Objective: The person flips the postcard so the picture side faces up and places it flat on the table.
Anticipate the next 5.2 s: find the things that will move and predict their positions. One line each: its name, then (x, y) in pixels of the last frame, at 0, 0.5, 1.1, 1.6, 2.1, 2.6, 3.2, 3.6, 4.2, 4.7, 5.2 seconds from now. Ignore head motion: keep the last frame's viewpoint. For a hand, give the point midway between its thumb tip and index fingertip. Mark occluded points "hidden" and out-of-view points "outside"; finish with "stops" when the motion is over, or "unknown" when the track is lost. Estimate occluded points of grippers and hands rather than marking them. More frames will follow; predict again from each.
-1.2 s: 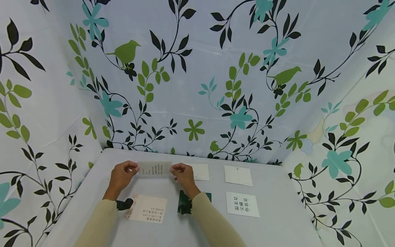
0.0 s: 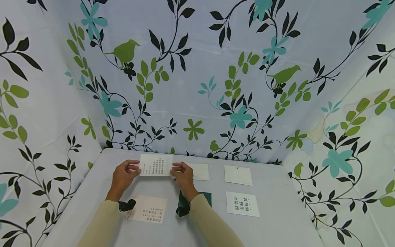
left hand: (137, 165) (138, 167) (138, 171) (137, 172) (137, 173) (141, 172) (151, 171) (157, 171) (168, 171) (174, 172) (178, 175)
right hand: (169, 167) (168, 169) (168, 172) (169, 174) (169, 175) (173, 174) (182, 172) (188, 172) (196, 171) (203, 172) (203, 174)

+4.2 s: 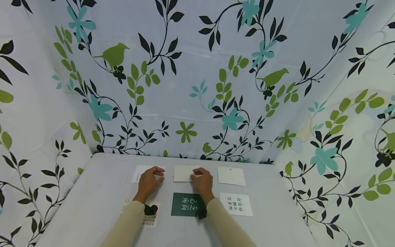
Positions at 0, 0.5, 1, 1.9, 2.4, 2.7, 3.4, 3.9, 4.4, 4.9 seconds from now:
left hand: (161, 174) (167, 175) (171, 178) (171, 179) (170, 178) (170, 177) (168, 174) stops
right hand: (189, 173) (196, 174) (196, 175) (198, 174) stops

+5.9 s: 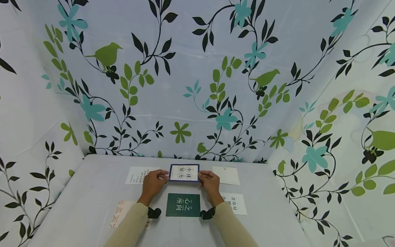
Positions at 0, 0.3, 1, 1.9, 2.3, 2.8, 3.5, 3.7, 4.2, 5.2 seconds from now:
left hand: (165, 175) (166, 177) (166, 178) (166, 177) (168, 176) (173, 177) (180, 177) (182, 177) (187, 179) (192, 180)
right hand: (197, 173) (197, 173) (195, 175) (195, 178) (196, 179) (201, 178) (209, 180) (211, 180) (216, 180) (220, 180)

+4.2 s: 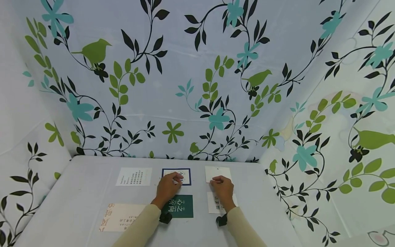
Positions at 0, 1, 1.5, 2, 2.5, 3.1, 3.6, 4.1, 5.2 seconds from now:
left hand: (179, 180) (185, 180) (186, 181) (186, 181) (188, 181) (191, 181) stops
right hand: (209, 180) (213, 180) (215, 181) stops

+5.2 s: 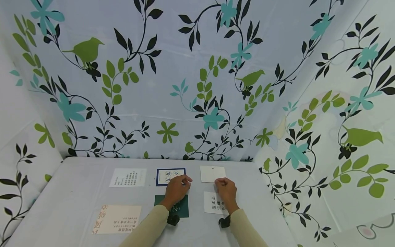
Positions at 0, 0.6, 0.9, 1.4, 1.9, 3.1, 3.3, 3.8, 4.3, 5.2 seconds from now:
left hand: (188, 182) (188, 182) (188, 182) (190, 183) (191, 183) (191, 186) (192, 186) (192, 185) (193, 185) (196, 185)

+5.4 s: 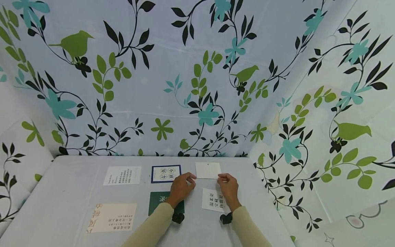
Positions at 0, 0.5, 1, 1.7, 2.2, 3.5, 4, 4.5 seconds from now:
left hand: (192, 180) (194, 177) (194, 177) (194, 177) (194, 177) (193, 173) stops

